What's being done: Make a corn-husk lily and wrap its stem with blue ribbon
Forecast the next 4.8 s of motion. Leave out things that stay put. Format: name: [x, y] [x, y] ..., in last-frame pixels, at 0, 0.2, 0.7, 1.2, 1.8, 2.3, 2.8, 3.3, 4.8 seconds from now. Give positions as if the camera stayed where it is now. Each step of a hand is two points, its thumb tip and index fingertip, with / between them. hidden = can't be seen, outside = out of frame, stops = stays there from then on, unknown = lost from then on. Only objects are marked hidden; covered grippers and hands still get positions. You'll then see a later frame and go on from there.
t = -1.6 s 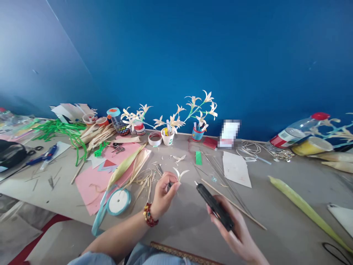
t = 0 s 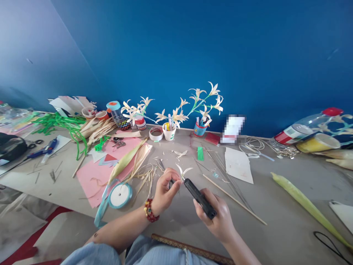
small corn-husk lily on a thin stem: [183, 174] [183, 174] [183, 174] [183, 174] [182, 174] [180, 170] [176, 166] [175, 166] [183, 175]
black hot glue gun: [199, 198] [200, 198] [200, 198] [199, 199] [199, 200] [214, 191] [248, 189] stops
pale corn-husk petal: [183, 154] [183, 154] [183, 154] [183, 154] [183, 154] [183, 154] [183, 154] [183, 154] [188, 182]
left hand: [181, 180]/[180, 184] [181, 180]/[180, 185] [181, 180]/[180, 185] [181, 180]/[180, 185] [181, 180]/[180, 185] [179, 177]/[178, 183] [175, 174]/[173, 179] [174, 173]/[173, 180] [182, 182]/[182, 184]
right hand: [197, 200]/[201, 205] [197, 201]/[202, 206] [198, 200]/[202, 205] [197, 200]/[202, 206] [197, 202]/[202, 208] [214, 196]/[215, 191] [258, 199]/[253, 189] [196, 153]/[192, 154] [196, 181]/[193, 176]

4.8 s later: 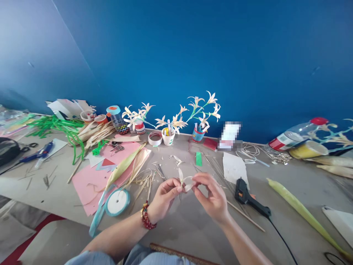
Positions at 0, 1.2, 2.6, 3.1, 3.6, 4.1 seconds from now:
right hand: [195, 187]/[192, 182] [189, 184]/[189, 186] [188, 184]/[185, 182] [189, 185]/[190, 185] [187, 186]/[189, 191] [188, 187]/[189, 192]

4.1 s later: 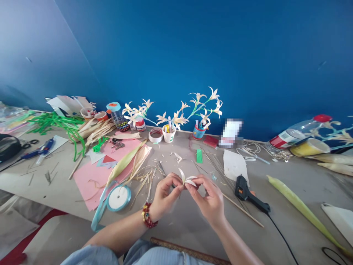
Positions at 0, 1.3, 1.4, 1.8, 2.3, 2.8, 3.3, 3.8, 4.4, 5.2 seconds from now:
right hand: [189, 184]/[190, 188] [188, 187]/[189, 189] [188, 187]/[189, 189] [190, 186]/[189, 188] [189, 186]/[189, 189] [190, 188]/[189, 190] [190, 190]/[188, 190] [183, 188]/[180, 190] [185, 193]/[185, 197] [184, 192]/[182, 192]

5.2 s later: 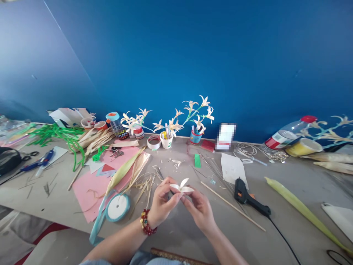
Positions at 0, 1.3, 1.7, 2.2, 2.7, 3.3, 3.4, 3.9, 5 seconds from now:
small corn-husk lily on a thin stem: [181, 188] [178, 178] [178, 178] [179, 179] [179, 178] [181, 181] stops
black hot glue gun: [247, 197] [248, 198] [245, 196] [249, 194] [274, 185] [201, 212] [199, 210] stops
left hand: [180, 192]/[180, 196] [177, 184]/[176, 188] [176, 185]/[176, 188] [177, 186]/[177, 189] [177, 185]/[177, 188] [179, 188]/[178, 190] stops
right hand: [182, 197]/[181, 198] [253, 203]/[253, 193] [251, 204]/[248, 196] [258, 202]/[252, 195] [266, 191]/[266, 184] [201, 216]/[199, 208] [199, 215]/[197, 207] [198, 213]/[197, 209] [197, 212]/[198, 210]

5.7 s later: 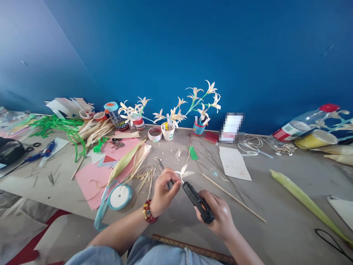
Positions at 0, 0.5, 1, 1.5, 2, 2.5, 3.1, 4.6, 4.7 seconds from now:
small corn-husk lily on a thin stem: [183, 173] [183, 173] [182, 172] [169, 163] [172, 165] [167, 162] [178, 169] [184, 175] [184, 175]
black hot glue gun: [199, 202] [199, 202] [204, 200] [247, 181] [249, 188] stops
pale corn-husk petal: [178, 153] [178, 153] [178, 153] [178, 153] [178, 153] [176, 151] [188, 176] [187, 183] [187, 182]
left hand: [180, 180]/[179, 184] [180, 180]/[178, 183] [179, 179]/[178, 183] [169, 171]/[168, 176] [172, 172]/[171, 179] [168, 169]/[167, 176] [179, 176]/[179, 179] [183, 182]/[183, 188] [183, 182]/[182, 188]
right hand: [199, 204]/[199, 203] [199, 203]/[199, 203] [203, 203]/[203, 200] [252, 190]/[252, 183] [209, 161]/[205, 160] [177, 148]/[178, 147] [198, 177]/[193, 178] [192, 184]/[192, 186] [190, 183]/[190, 185]

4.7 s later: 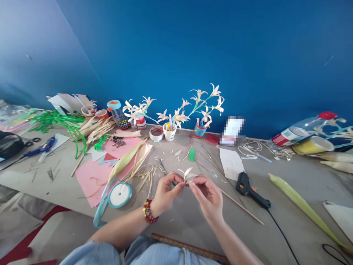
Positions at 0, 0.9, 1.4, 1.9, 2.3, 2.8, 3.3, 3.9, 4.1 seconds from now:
small corn-husk lily on a thin stem: [185, 175] [186, 177] [187, 177] [189, 179] [189, 180] [190, 181] stops
pale corn-husk petal: [191, 181] [189, 182] [189, 182] [190, 185] [189, 186] [191, 187] [190, 187] [194, 188] [192, 190]

